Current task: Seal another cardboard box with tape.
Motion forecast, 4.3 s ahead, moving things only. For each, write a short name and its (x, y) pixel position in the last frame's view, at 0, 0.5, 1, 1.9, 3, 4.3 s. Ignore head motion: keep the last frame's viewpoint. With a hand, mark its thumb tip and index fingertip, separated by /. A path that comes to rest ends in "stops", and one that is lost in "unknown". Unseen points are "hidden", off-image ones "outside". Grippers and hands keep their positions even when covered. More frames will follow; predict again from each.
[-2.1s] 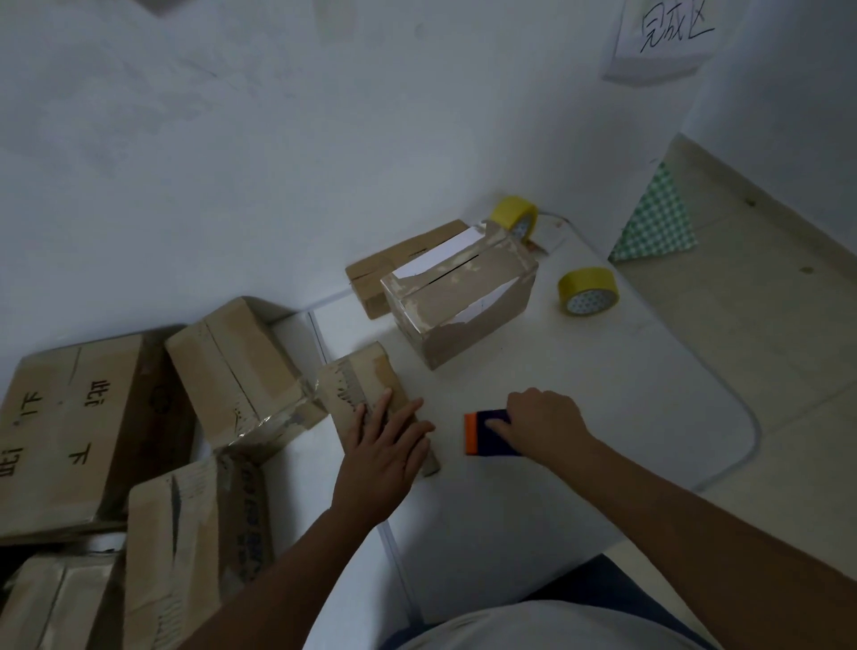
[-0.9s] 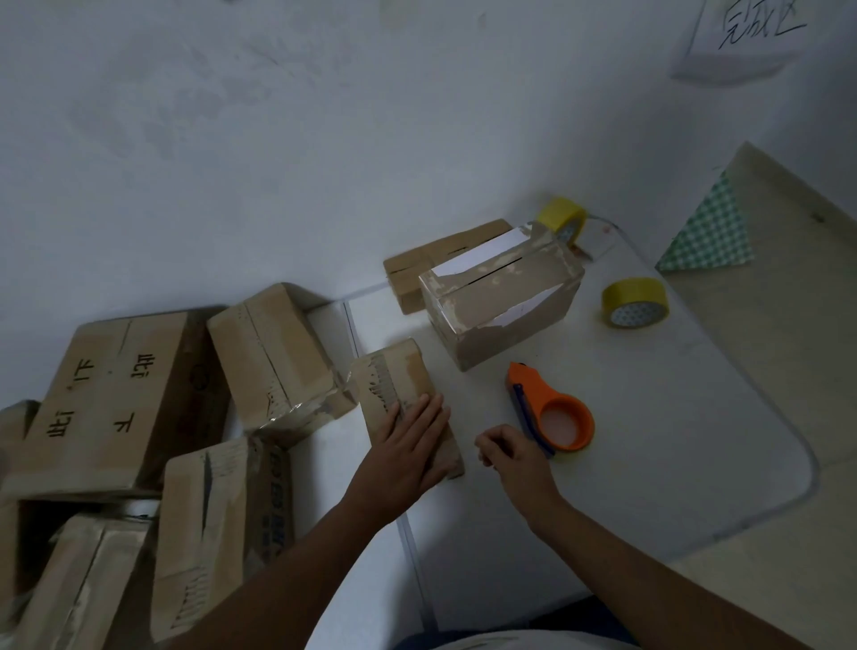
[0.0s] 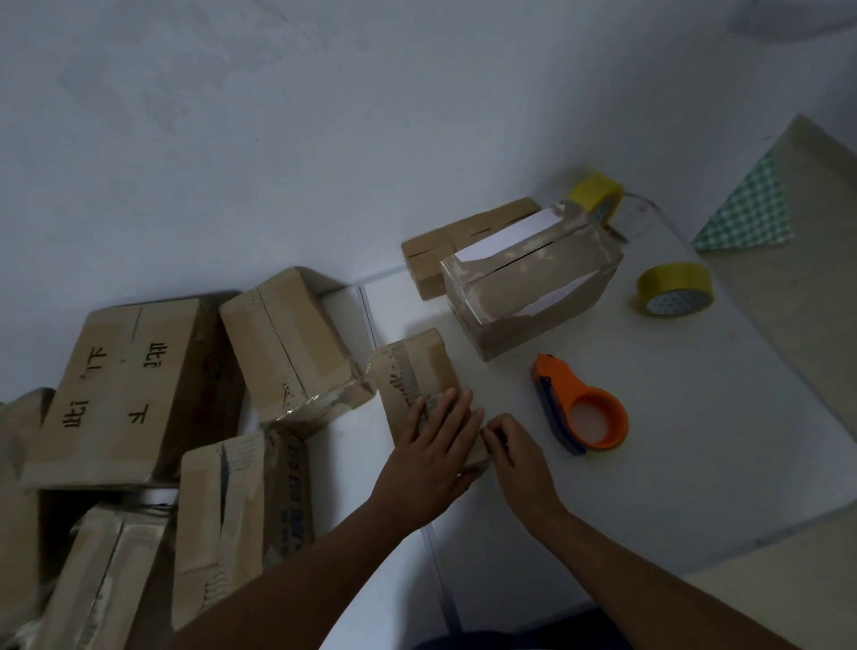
small cardboard box with printed pattern: (426, 398) (426, 398) (424, 400) (433, 402) (458, 416) (459, 410)
left hand: (478, 467)/(473, 411) (476, 467)/(471, 412) (475, 476)/(471, 414) (369, 474)/(400, 478) (414, 479)/(417, 477) (428, 459)/(440, 458)
right hand: (486, 431)/(485, 444) (500, 445)/(486, 435) (486, 470)/(484, 444) (467, 460)/(425, 424) (447, 482)/(438, 426) (443, 478)/(440, 427)

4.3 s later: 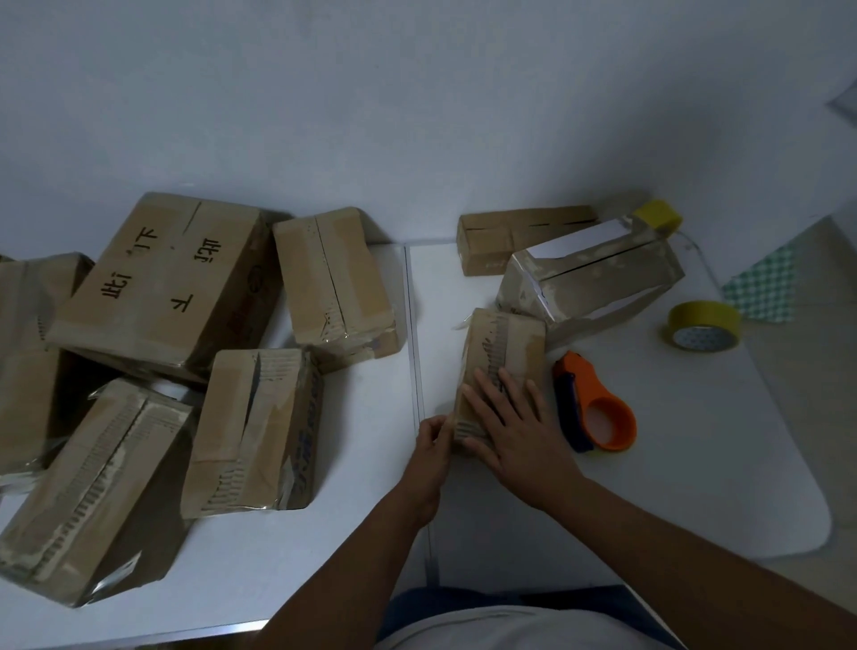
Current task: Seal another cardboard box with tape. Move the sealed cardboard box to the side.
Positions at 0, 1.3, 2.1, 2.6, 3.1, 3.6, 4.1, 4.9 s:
small cardboard box with printed pattern: (502, 375) (502, 382) (416, 406) (359, 415) (370, 386) stops
orange and blue tape dispenser: (592, 405) (592, 405) (592, 405) (594, 401) (604, 401) (738, 366) (757, 300) (674, 368)
cardboard box with white label: (591, 280) (591, 280) (591, 280) (591, 280) (591, 280) (592, 283) (572, 351) (570, 384)
left hand: (451, 417)/(458, 420) (493, 321)/(470, 299) (456, 343)/(446, 309) (415, 388)/(432, 348) (527, 355)/(537, 310) (596, 320)/(589, 253) (527, 356)/(596, 320) (597, 300)/(607, 314)
right hand: (468, 435)/(471, 390) (472, 425)/(535, 354) (449, 438)/(466, 371) (579, 425)/(590, 407) (629, 416)/(625, 422) (770, 357)/(744, 356) (806, 323)/(770, 298) (712, 426)/(687, 403)

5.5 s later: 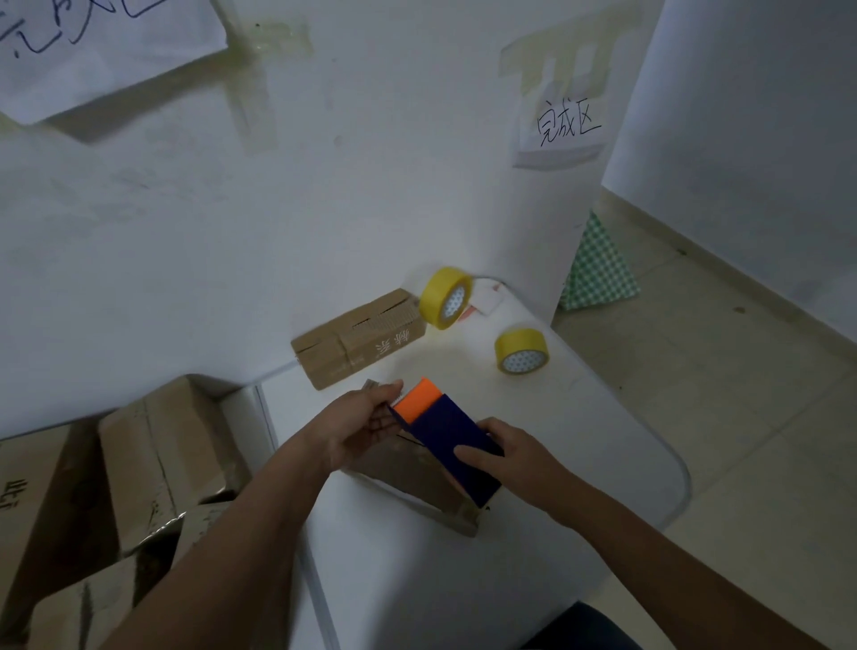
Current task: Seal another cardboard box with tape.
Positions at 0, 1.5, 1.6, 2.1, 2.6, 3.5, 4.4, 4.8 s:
orange and blue tape dispenser: (449, 440) (415, 428) (411, 428) (405, 428) (402, 431) (425, 440) (479, 472) (424, 460)
cardboard box with white label: (418, 462) (418, 462) (418, 462) (418, 462) (418, 462) (416, 462) (401, 457) (368, 437)
left hand: (406, 385)/(407, 397) (322, 401)/(325, 404) (325, 406)/(327, 409) (348, 430)/(355, 427) (343, 438)/(335, 435) (358, 400)/(368, 420) (389, 454)/(379, 413) (358, 426)/(353, 389)
right hand: (455, 447)/(459, 437) (417, 406)/(448, 420) (415, 408)/(445, 421) (414, 411)/(444, 423) (411, 408)/(441, 421) (419, 414)/(463, 426) (471, 450)/(516, 470) (419, 439)/(457, 457)

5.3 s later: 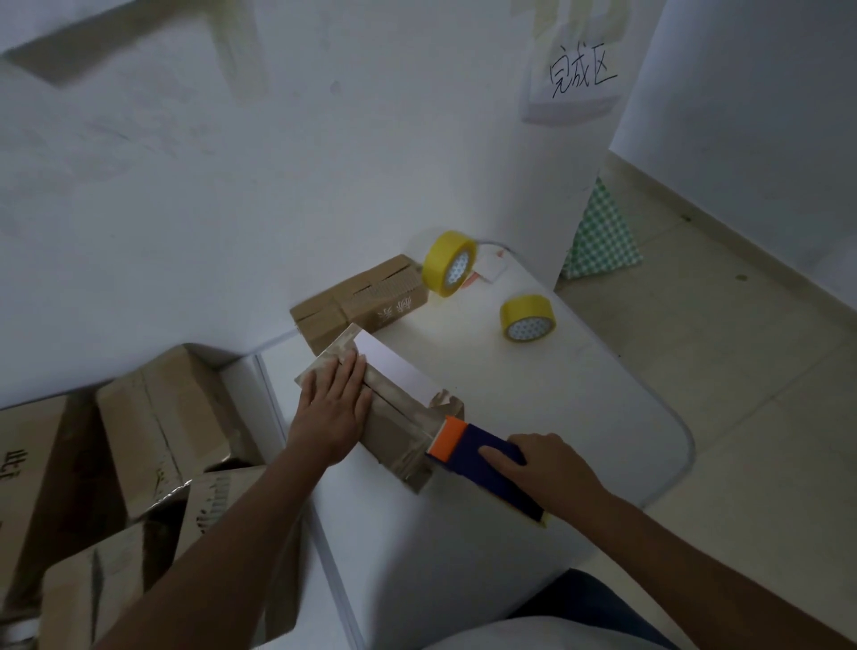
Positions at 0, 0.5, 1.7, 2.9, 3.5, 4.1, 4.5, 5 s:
orange and blue tape dispenser: (487, 466) (481, 469) (530, 498) (521, 427) (543, 416) (498, 444) (504, 440) (488, 438)
cardboard box with white label: (380, 405) (378, 403) (392, 398) (420, 402) stops
left hand: (364, 391)/(356, 354) (410, 418)/(395, 372) (449, 442)/(434, 401) (404, 480)/(429, 426) (408, 481)/(428, 426) (415, 417)/(434, 430) (426, 418)/(437, 420) (397, 409)/(408, 412)
right hand: (483, 449)/(520, 473) (479, 456)/(512, 482) (525, 463)/(539, 464) (514, 452)/(527, 453) (577, 429)/(566, 431) (499, 403)/(521, 434) (502, 390)/(536, 430) (482, 398)/(525, 426)

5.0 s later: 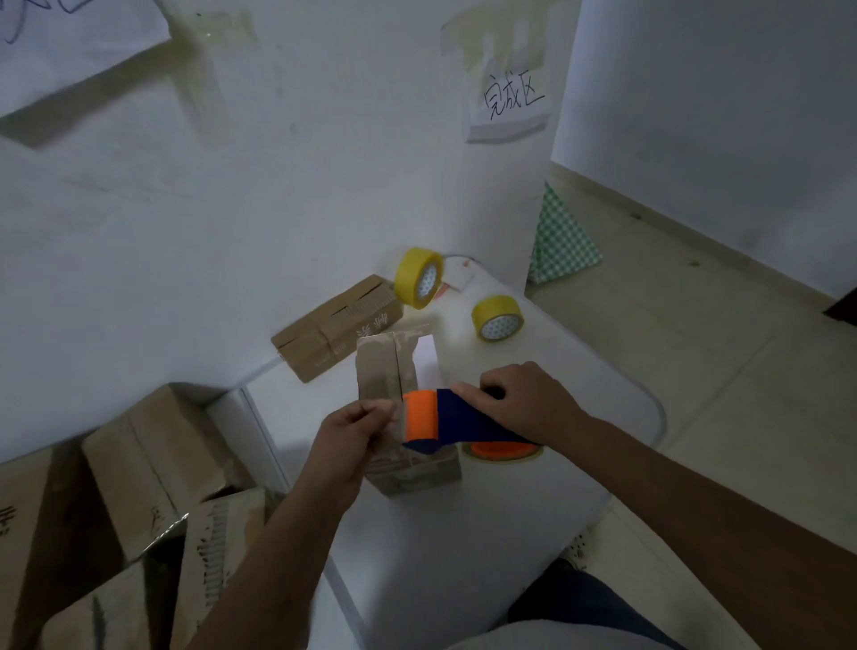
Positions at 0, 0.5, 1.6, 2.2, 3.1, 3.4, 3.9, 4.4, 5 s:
orange and blue tape dispenser: (469, 422) (523, 433) (491, 457) (488, 459) (511, 459) (534, 457) (517, 449) (529, 433) (515, 406)
cardboard box with white label: (406, 406) (406, 406) (392, 401) (391, 402) (392, 402) (391, 402) (383, 409) (376, 419) (377, 422)
left hand: (383, 409)/(393, 410) (342, 462)/(344, 464) (345, 452)/(324, 451) (311, 446)/(326, 455) (424, 429)/(427, 394) (423, 428)/(425, 391) (437, 436)/(441, 436) stops
right hand: (458, 385)/(502, 407) (505, 406)/(552, 411) (472, 429)/(516, 446) (469, 432)/(513, 449) (501, 438)/(547, 450) (524, 433)/(566, 450) (507, 434)/(537, 432) (519, 415)/(547, 419) (467, 432)/(461, 452)

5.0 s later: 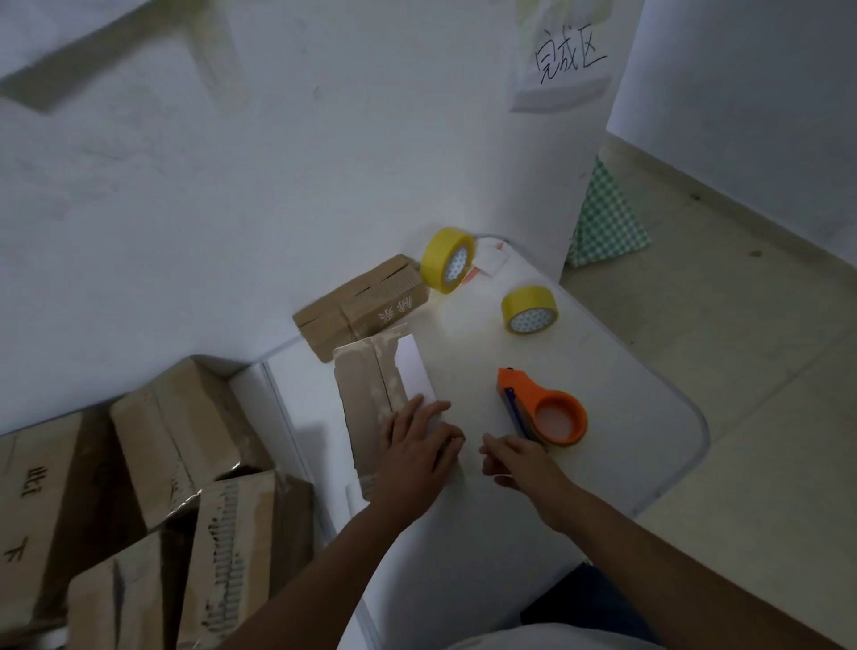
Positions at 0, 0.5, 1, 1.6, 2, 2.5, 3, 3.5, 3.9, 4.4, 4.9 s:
cardboard box with white label: (394, 413) (392, 406) (392, 406) (392, 406) (392, 406) (392, 406) (392, 406) (388, 408) (413, 394) (413, 404) (423, 408)
left hand: (454, 439)/(458, 434) (442, 451)/(428, 401) (454, 475)/(432, 411) (457, 467)/(433, 408) (457, 468)/(434, 409) (457, 467)/(434, 408) (457, 466)/(431, 408) (451, 473)/(430, 405) (464, 465)/(454, 397) (333, 453)/(342, 446) (363, 476)/(375, 471)
right hand: (486, 436)/(478, 455) (493, 438)/(491, 453) (493, 439)/(489, 451) (479, 430)/(479, 445) (454, 429)/(455, 442) (463, 455)/(457, 442) (463, 475)/(451, 429) (439, 456)/(447, 404) (448, 449)/(455, 420) (415, 445)/(421, 393) (404, 470)/(405, 413)

